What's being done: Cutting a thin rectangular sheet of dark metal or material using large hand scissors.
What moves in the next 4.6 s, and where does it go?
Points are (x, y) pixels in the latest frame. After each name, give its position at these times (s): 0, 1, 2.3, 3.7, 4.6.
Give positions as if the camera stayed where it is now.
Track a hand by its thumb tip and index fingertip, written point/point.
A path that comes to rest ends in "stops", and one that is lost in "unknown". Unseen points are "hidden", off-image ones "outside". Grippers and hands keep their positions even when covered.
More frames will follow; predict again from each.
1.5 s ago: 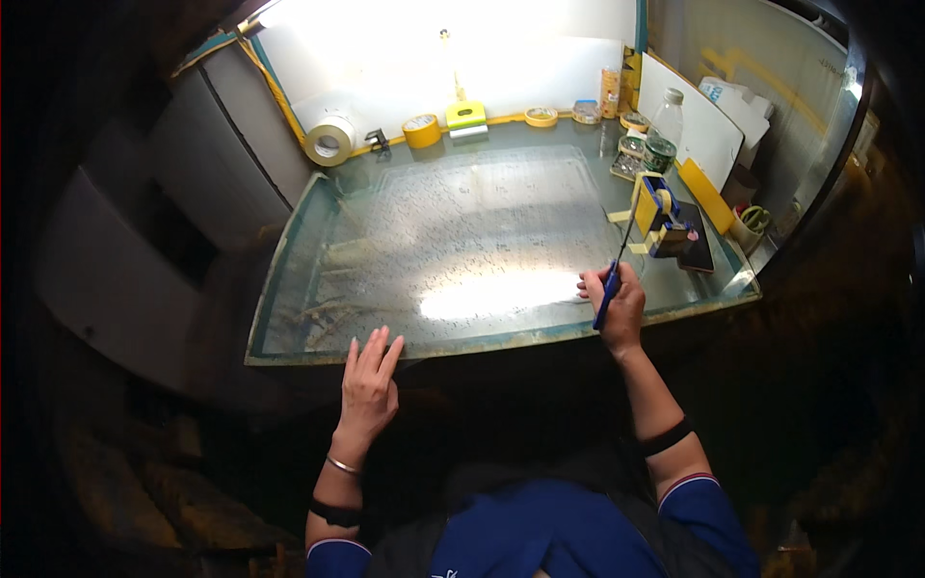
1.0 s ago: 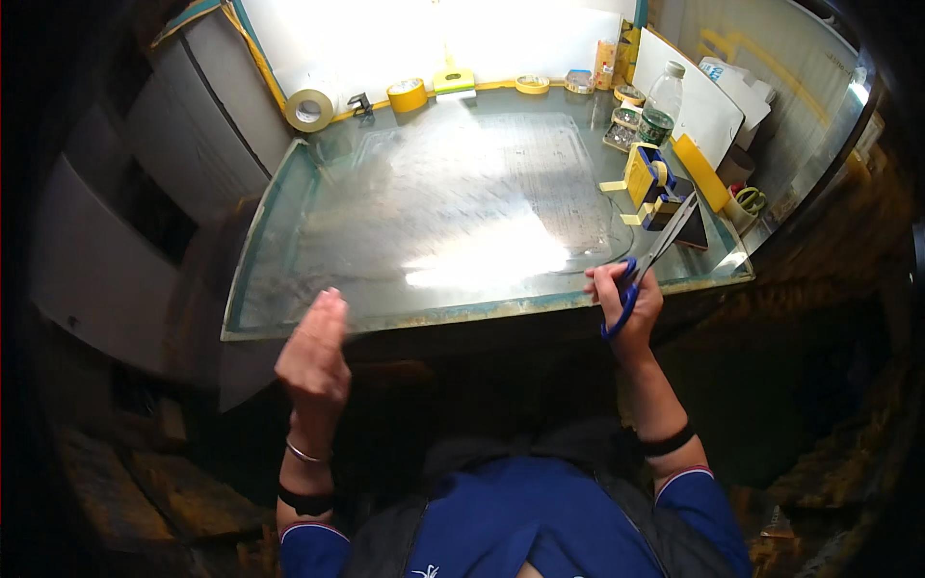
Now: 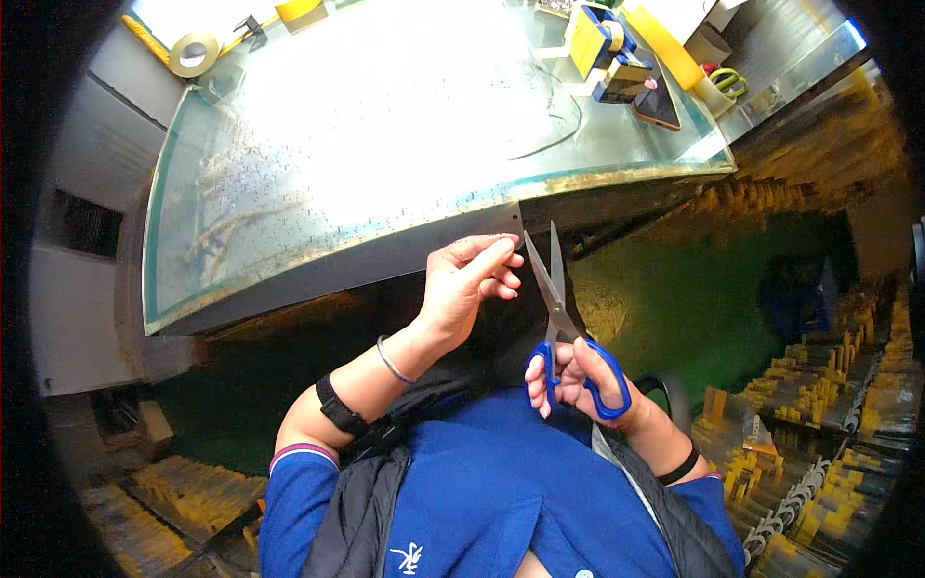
blue-handled scissors: (559, 318) (548, 319) (543, 327) (536, 316) (534, 305)
translucent speckled film sheet: (354, 195) (366, 210) (347, 257) (339, 292) (338, 303)
left hand: (507, 243)/(512, 240) (522, 256)/(533, 253) (513, 307)/(522, 303) (516, 362)/(524, 355) (519, 376)/(529, 364)
right hand: (578, 335)/(532, 375) (535, 345)/(529, 375) (527, 358)/(538, 381) (522, 344)/(526, 369) (520, 329)/(528, 363)

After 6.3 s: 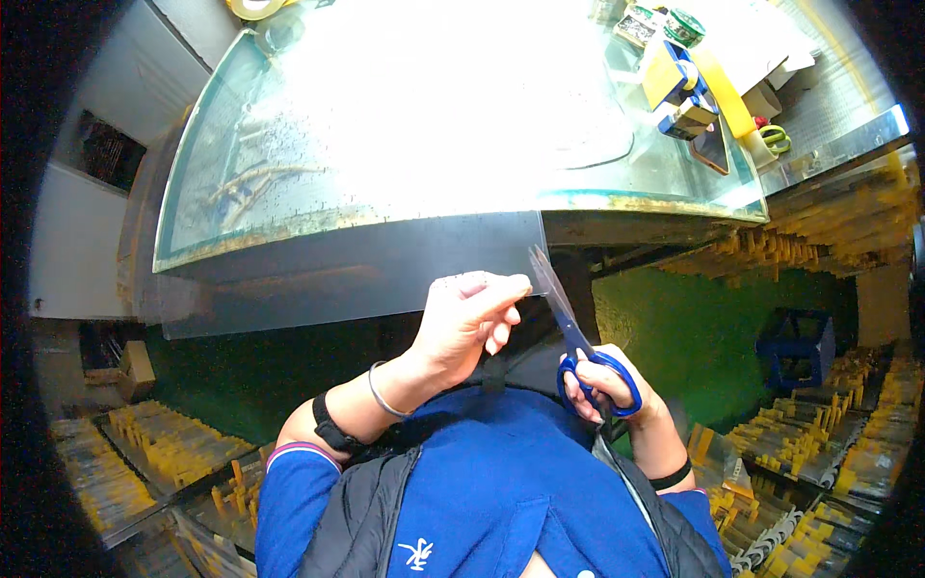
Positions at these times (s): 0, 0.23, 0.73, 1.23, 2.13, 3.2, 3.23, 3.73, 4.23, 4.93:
blue-handled scissors: (569, 327) (568, 333) (563, 333) (565, 332) (574, 317) (578, 311) (579, 311) (583, 301) (580, 295) (609, 313)
translucent speckled film sheet: (361, 210) (367, 214) (377, 218) (381, 226) (390, 251) (389, 272) (390, 271) (392, 275) (392, 276) (383, 248)
left hand: (519, 281)/(521, 294) (524, 281)/(522, 295) (534, 292)/(533, 302) (537, 301)/(540, 312) (557, 337)/(558, 353) (562, 367)/(563, 376) (563, 368)/(563, 378) (567, 378)/(569, 386) (567, 378)/(569, 386) (549, 350)/(556, 360)
right hand: (575, 370)/(574, 393) (553, 371)/(563, 392) (541, 367)/(563, 390) (543, 367)/(561, 393) (552, 355)/(570, 377) (554, 341)/(566, 366) (554, 339)/(565, 366) (558, 326)/(568, 352) (557, 317)/(564, 345) (587, 335)/(581, 357)

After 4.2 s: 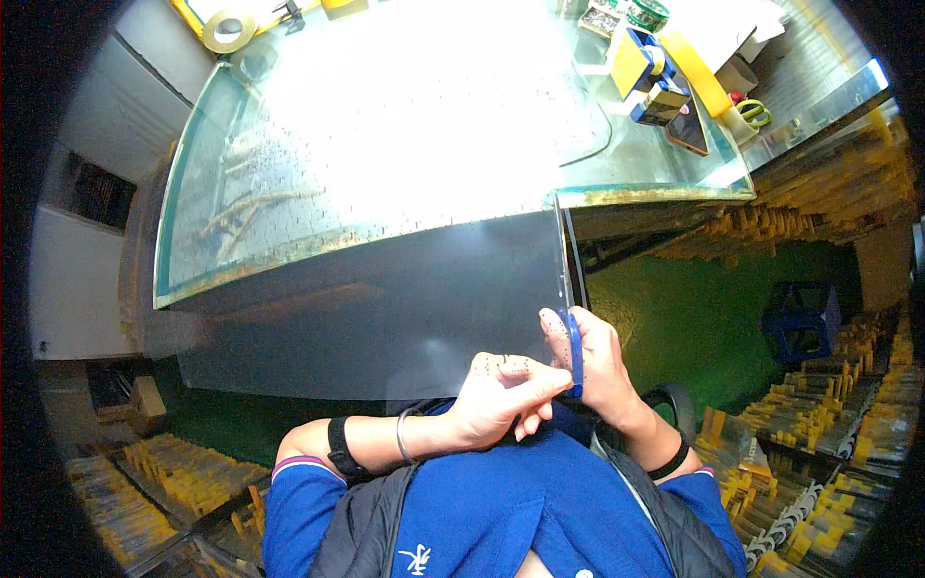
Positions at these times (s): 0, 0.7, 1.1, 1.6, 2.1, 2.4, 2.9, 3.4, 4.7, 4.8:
blue-handled scissors: (567, 293) (599, 308) (519, 104) (577, 220) (562, 219) (584, 274) (570, 320) (560, 333) stops
translucent speckled film sheet: (383, 292) (371, 265) (287, 264) (129, 161) (103, 261) hidden hidden hidden hidden hidden
translucent speckled film sheet: hidden hidden (370, 126) (368, 181) (330, 195) (352, 186) (369, 202) (375, 204) (376, 248) (375, 250)
left hand: (559, 377)/(563, 385) (537, 351)/(546, 361) (394, 351)/(417, 360) outside (528, 363)/(531, 357) (511, 286)/(524, 290) (527, 258)/(534, 254) (536, 266)/(545, 262) (535, 314)/(545, 303) (535, 316)/(545, 306)
right hand: (545, 318)/(556, 344) (578, 332)/(575, 354) (519, 150)/(524, 121) (521, 268)/(537, 266) (523, 259)/(534, 261) (567, 298)/(555, 309) (587, 336)/(546, 383) (553, 359)/(542, 389) (543, 359)/(555, 388) (545, 360)/(551, 387)

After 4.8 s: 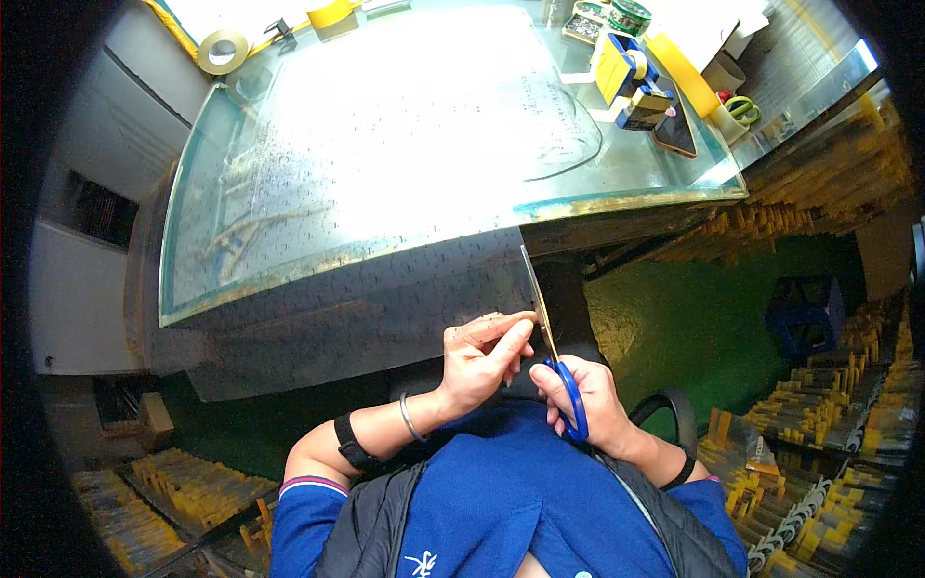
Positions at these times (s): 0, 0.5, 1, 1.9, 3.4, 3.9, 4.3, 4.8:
blue-handled scissors: (549, 341) (551, 337) (551, 331) (554, 317) (552, 350) stops
translucent speckled film sheet: (369, 269) (366, 281) (364, 289) (365, 302) (338, 255) (345, 257) (351, 264) (356, 268)
left hand: (526, 327)/(536, 318) (528, 349)/(538, 337) (530, 367)/(540, 354) (534, 381)/(546, 366) (489, 302)/(496, 312) (502, 303)/(502, 315) (510, 314)/(514, 321) (515, 321)/(518, 332)
right hand: (536, 370)/(545, 396) (537, 367)/(543, 390) (537, 359)/(539, 387) (547, 337)/(545, 375) (556, 384)/(563, 402) (532, 391)/(553, 410) stops

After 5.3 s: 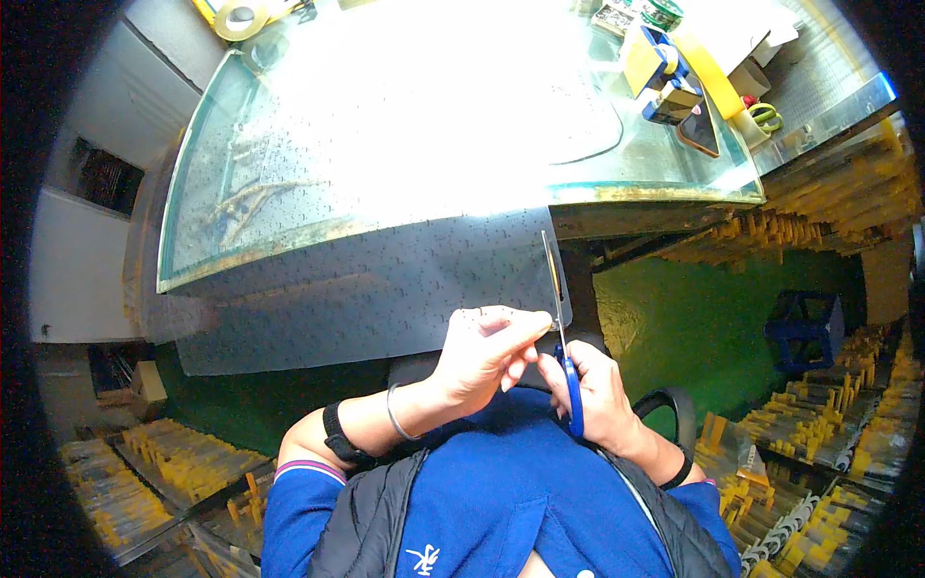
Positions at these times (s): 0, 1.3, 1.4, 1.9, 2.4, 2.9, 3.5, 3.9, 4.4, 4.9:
blue-handled scissors: (562, 329) (574, 311) (574, 312) (577, 303) (578, 297) (579, 296) (666, 280) (633, 214) (634, 223) (625, 226)
translucent speckled film sheet: (379, 246) (386, 272) (386, 272) (388, 279) (389, 281) (389, 279) (307, 214) (223, 266) (189, 261) (219, 221)
left hand: (542, 319)/(542, 328) (561, 354)/(560, 369) (562, 356)/(561, 371) (567, 370)/(566, 381) (570, 374)/(570, 384) (572, 375)/(574, 384) (449, 317)/(444, 332) (190, 387)/(198, 393) (193, 346)/(180, 333) (151, 283)/(137, 264)
right hand: (542, 362)/(564, 381) (554, 346)/(568, 367) (553, 345)/(566, 364) (550, 333)/(570, 355) (552, 323)/(570, 347) (552, 320)/(569, 342) (638, 302)/(626, 309) (607, 247)/(590, 258) stops

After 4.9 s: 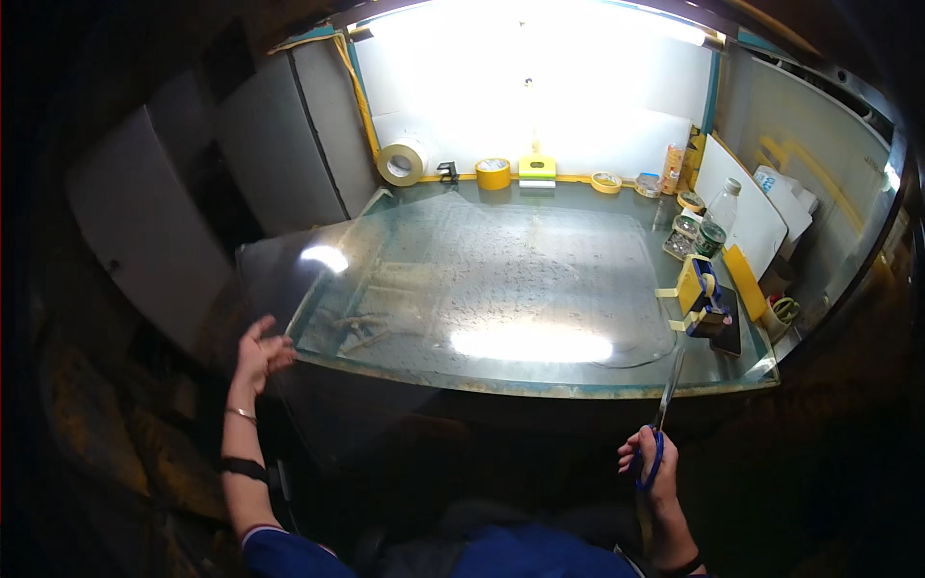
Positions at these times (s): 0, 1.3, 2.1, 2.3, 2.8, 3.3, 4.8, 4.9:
blue-handled scissors: (661, 413) (682, 346) (632, 451) (619, 471) (614, 461) (606, 474) stops
translucent speckled film sheet: (520, 289) (518, 314) (505, 351) (510, 359) (511, 364) (513, 372) (500, 403) (499, 404)
left hand: (278, 341)/(268, 318) (344, 375)/(352, 362) (580, 427)/(586, 431) (591, 424)/(595, 425) (592, 426)/(597, 424) (600, 435)/(606, 434) (590, 477)/(597, 473) (590, 480)/(597, 475)
right hand: (646, 429)/(634, 440) (653, 355)/(658, 364) (618, 467)/(607, 477) (629, 483)/(589, 509) (623, 474)/(593, 505) (594, 489)/(585, 514) (591, 490)/(592, 510) (592, 493)/(593, 511)

